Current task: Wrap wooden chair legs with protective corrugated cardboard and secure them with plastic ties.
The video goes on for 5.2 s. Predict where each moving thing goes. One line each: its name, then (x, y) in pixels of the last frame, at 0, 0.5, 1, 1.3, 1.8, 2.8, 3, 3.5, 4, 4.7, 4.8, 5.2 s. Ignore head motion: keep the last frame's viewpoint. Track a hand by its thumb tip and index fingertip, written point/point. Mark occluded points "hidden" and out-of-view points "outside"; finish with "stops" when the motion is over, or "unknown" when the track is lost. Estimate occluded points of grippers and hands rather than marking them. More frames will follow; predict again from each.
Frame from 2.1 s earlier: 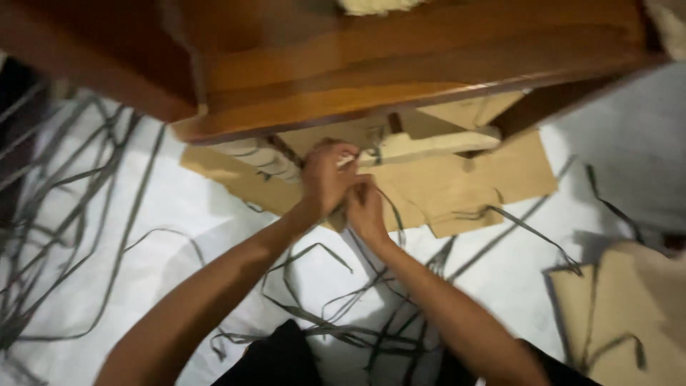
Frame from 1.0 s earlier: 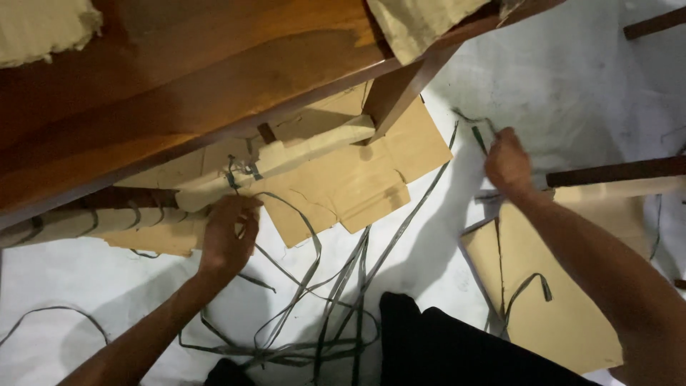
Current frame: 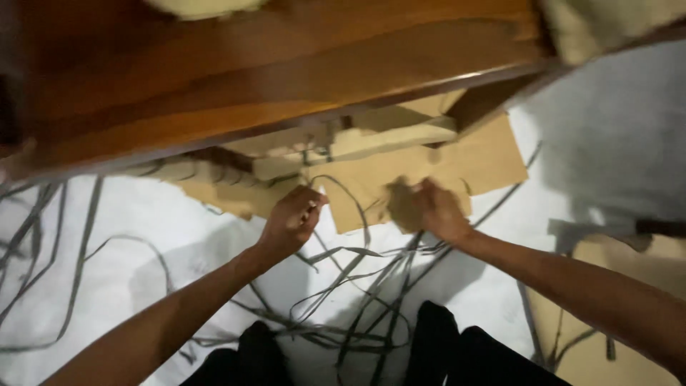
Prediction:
short dark plastic tie: (413, 191) (353, 208) (278, 180) (267, 187) (267, 187) (252, 185) (244, 189) (264, 197) (314, 186) (325, 163) (323, 163) (301, 188)
left hand: (321, 208)/(325, 202) (292, 179)/(298, 165) (318, 197)/(311, 185) (321, 173)/(321, 177) (330, 185)/(328, 173) (310, 181)/(315, 185) (310, 182)/(313, 185) (313, 171)/(313, 174) (345, 138)/(341, 143) (335, 138)/(333, 140) (336, 146)/(330, 139) (332, 144)/(326, 141)
right hand: (416, 212)/(417, 196) (381, 208)/(381, 208) (323, 127)/(328, 120) (315, 154)/(329, 162) (307, 171)/(317, 160) (287, 134)/(301, 131) (292, 145)/(307, 147) (330, 185)/(324, 188) (330, 187)/(333, 192) (338, 163)/(355, 155) (340, 161)/(347, 154) (321, 192)/(317, 205)

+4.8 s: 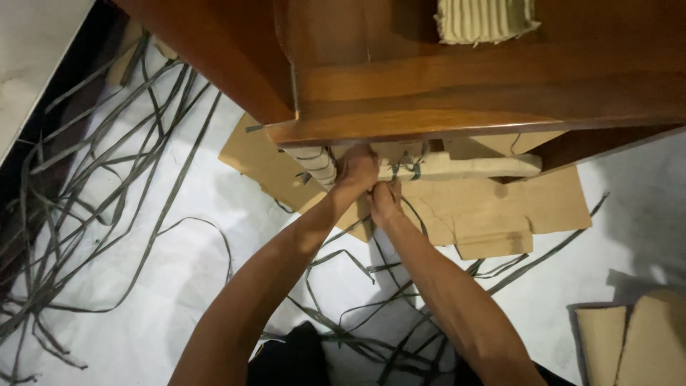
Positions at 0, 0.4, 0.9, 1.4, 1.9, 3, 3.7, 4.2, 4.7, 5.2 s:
short dark plastic tie: (373, 184) (370, 203) (367, 180) (362, 183) (369, 185) (357, 187) (361, 188) (364, 181) (368, 181) (369, 177)
left hand: (375, 169)/(368, 161) (379, 167)/(374, 163) (358, 187)/(359, 183) (364, 191)/(357, 189) (369, 219)/(364, 210) (367, 197)/(363, 183) (363, 196)/(363, 192) (374, 206)/(364, 197) (376, 185)/(362, 184) (364, 185)/(362, 175)
right hand: (373, 183)/(378, 177) (357, 211)/(352, 223) (377, 189)/(373, 181) (362, 188)/(359, 181) (372, 176)/(372, 171) (367, 189)/(363, 169) (367, 184)/(369, 185) (371, 181)/(371, 182) (368, 194)/(374, 192) (373, 181)/(375, 188)

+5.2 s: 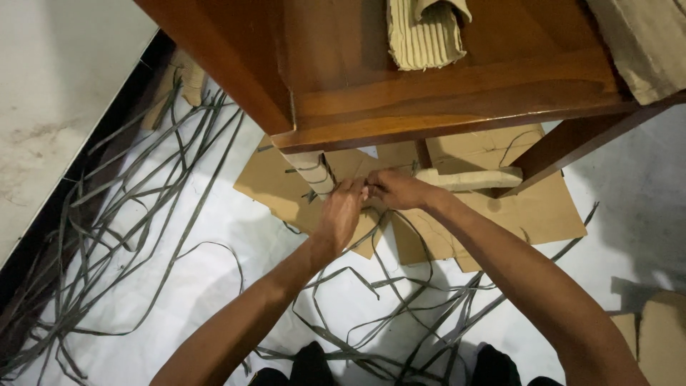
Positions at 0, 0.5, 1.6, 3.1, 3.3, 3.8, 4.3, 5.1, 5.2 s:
left hand: (364, 195)/(362, 187) (358, 203)/(364, 201) (363, 195)/(366, 200) (368, 189)/(370, 182) (369, 189)/(371, 186) (371, 193)/(369, 176) (370, 186)/(369, 184) stops
right hand: (371, 190)/(374, 197) (372, 189)/(379, 194) (376, 188)/(381, 192) (381, 200)/(374, 197) (379, 199)/(374, 197) (377, 193)/(377, 193) (382, 199)/(380, 191) (379, 188)/(376, 184) (380, 187)/(378, 183)

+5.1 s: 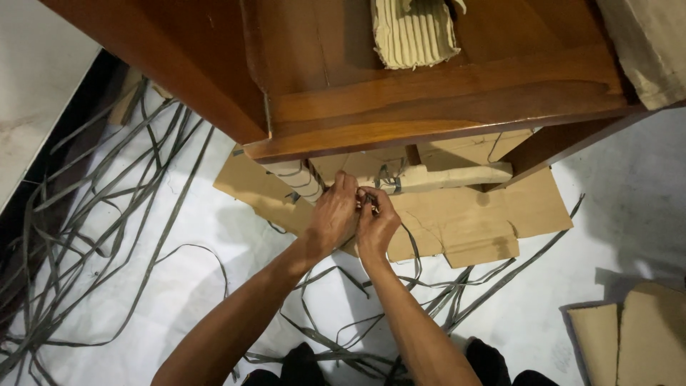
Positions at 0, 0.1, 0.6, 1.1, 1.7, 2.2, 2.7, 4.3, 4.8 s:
short dark plastic tie: (362, 197) (362, 197) (361, 192) (356, 191) (358, 187) (359, 185) (357, 186) (328, 174) (328, 174)
dark plastic tie: (420, 283) (420, 283) (420, 283) (420, 283) (420, 283) (420, 283) (420, 283) (421, 272) (411, 226)
left hand: (354, 195)/(353, 191) (354, 196)/(353, 190) (354, 193)/(354, 191) (353, 192)/(352, 190) (354, 195)/(354, 192) (360, 196)/(361, 193) (353, 192)/(351, 190) (471, 376)/(494, 376) (362, 251)/(366, 247)
right hand: (364, 194)/(361, 189) (365, 192)/(362, 188) (364, 194)/(370, 197) (359, 196)/(360, 191) (359, 195)/(356, 192) (361, 195)/(359, 194) (359, 197)/(361, 191) (460, 282)/(452, 268) (452, 245)/(451, 233)

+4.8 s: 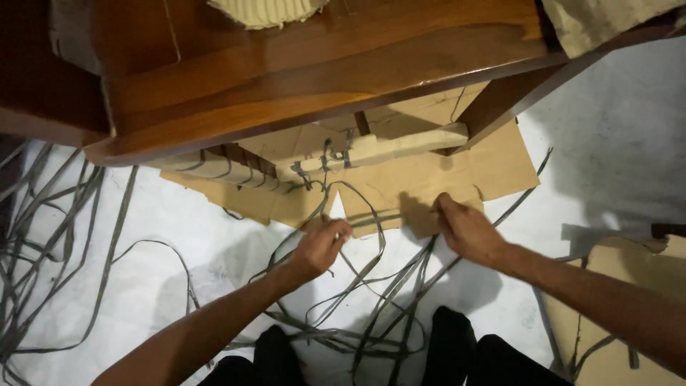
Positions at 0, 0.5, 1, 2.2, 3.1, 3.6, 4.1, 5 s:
dark plastic tie: (388, 218) (382, 191) (396, 155) (386, 157) (387, 155) (393, 154) (387, 131) (389, 150)
left hand: (347, 241)/(351, 236) (357, 187)/(366, 176) (378, 154)/(381, 135) (391, 139)/(382, 149) (388, 138)/(383, 148) (391, 139)/(379, 145) (382, 156)/(394, 150) (380, 150)/(384, 155)
right hand: (439, 229)/(438, 216) (401, 207)/(399, 216) (397, 171)/(390, 179) (387, 158)/(387, 164) (387, 161)/(383, 161) (395, 183)/(395, 187) (418, 120)/(403, 120) (411, 159)/(421, 142)

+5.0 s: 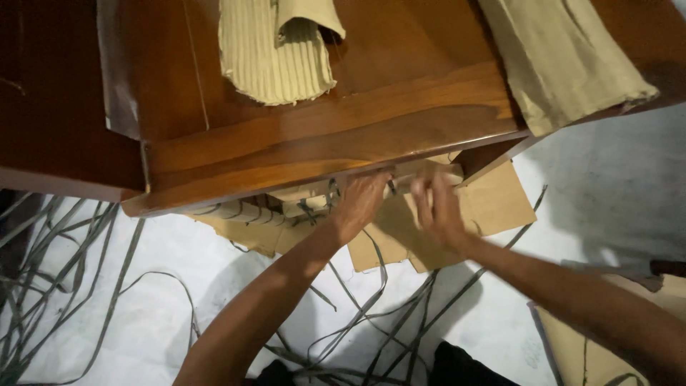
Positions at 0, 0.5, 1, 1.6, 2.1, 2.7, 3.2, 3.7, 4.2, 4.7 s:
left hand: (382, 180)/(386, 185) (386, 189)/(385, 187) (373, 177)/(372, 180) (384, 179)/(385, 177) (385, 179)/(381, 175) (382, 211)/(385, 203) (394, 217)/(392, 215) (387, 184)/(386, 178) (381, 192)/(382, 184) (386, 189)/(381, 189)
right hand: (413, 188)/(423, 172) (393, 204)/(390, 198) (392, 210)/(389, 221) (396, 167)/(397, 164) (405, 178)/(400, 172) (408, 173)/(407, 167) (390, 162)/(394, 166) (393, 182)/(394, 181) (397, 175)/(404, 183) (395, 178)/(395, 176)

